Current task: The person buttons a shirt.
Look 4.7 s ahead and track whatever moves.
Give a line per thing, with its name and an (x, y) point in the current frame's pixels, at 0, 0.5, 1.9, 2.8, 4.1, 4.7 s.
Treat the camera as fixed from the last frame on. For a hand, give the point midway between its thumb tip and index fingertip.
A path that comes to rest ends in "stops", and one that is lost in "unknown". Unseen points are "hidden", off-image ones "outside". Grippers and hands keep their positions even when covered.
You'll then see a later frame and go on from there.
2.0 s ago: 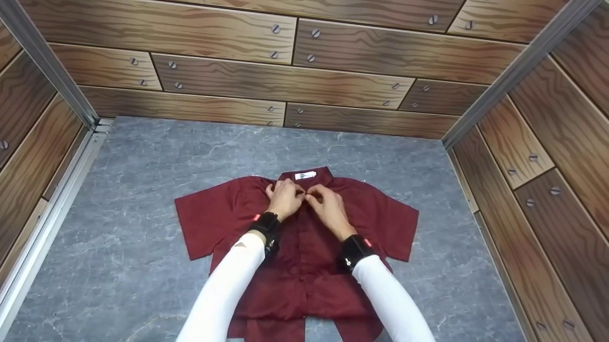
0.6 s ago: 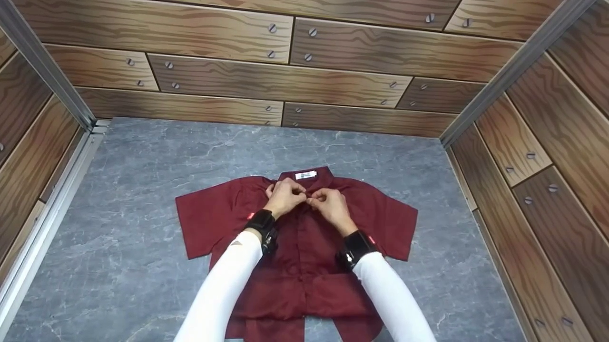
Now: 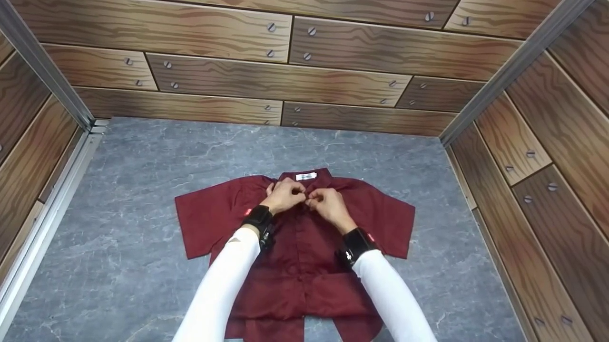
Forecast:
left hand: (314, 202) (315, 201) (311, 181) (303, 186) unknown
right hand: (317, 205) (318, 206) (320, 189) (322, 188) unknown

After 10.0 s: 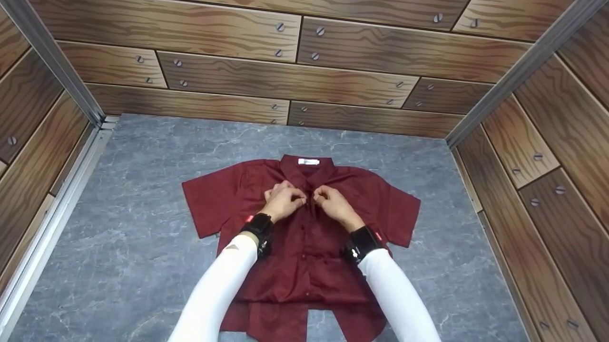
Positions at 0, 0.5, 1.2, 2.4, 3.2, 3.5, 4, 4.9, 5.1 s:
right hand: (324, 203) (320, 203) (317, 206) (319, 206) (320, 206) (320, 207) (320, 218) (320, 222) (319, 222)

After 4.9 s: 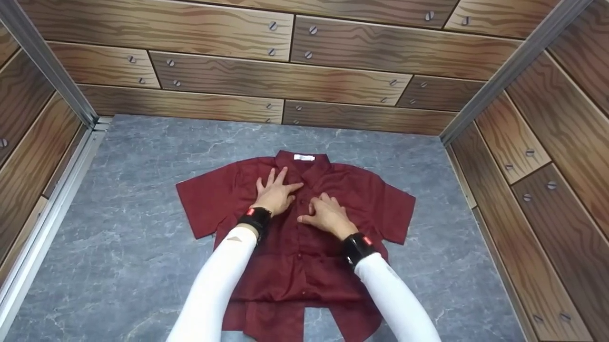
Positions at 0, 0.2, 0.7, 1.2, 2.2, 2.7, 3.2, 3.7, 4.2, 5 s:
maroon short-sleeved shirt: (300, 237) (298, 238) (299, 238) (300, 232) (300, 225) stops
left hand: (307, 196) (306, 201) (305, 227) (305, 223) (306, 208) (306, 208) (304, 208) (303, 207) (304, 208) (307, 202)
right hand: (315, 221) (315, 221) (318, 219) (315, 211) (316, 197) (320, 205) (311, 212) (306, 209) (310, 209) (311, 202)

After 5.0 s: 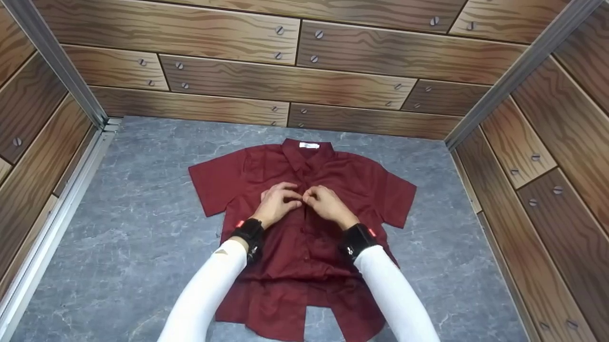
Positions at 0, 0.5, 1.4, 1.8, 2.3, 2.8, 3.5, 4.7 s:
right hand: (315, 204) (314, 204) (319, 209) (320, 211) (326, 213) (323, 213) (319, 209) (315, 212)

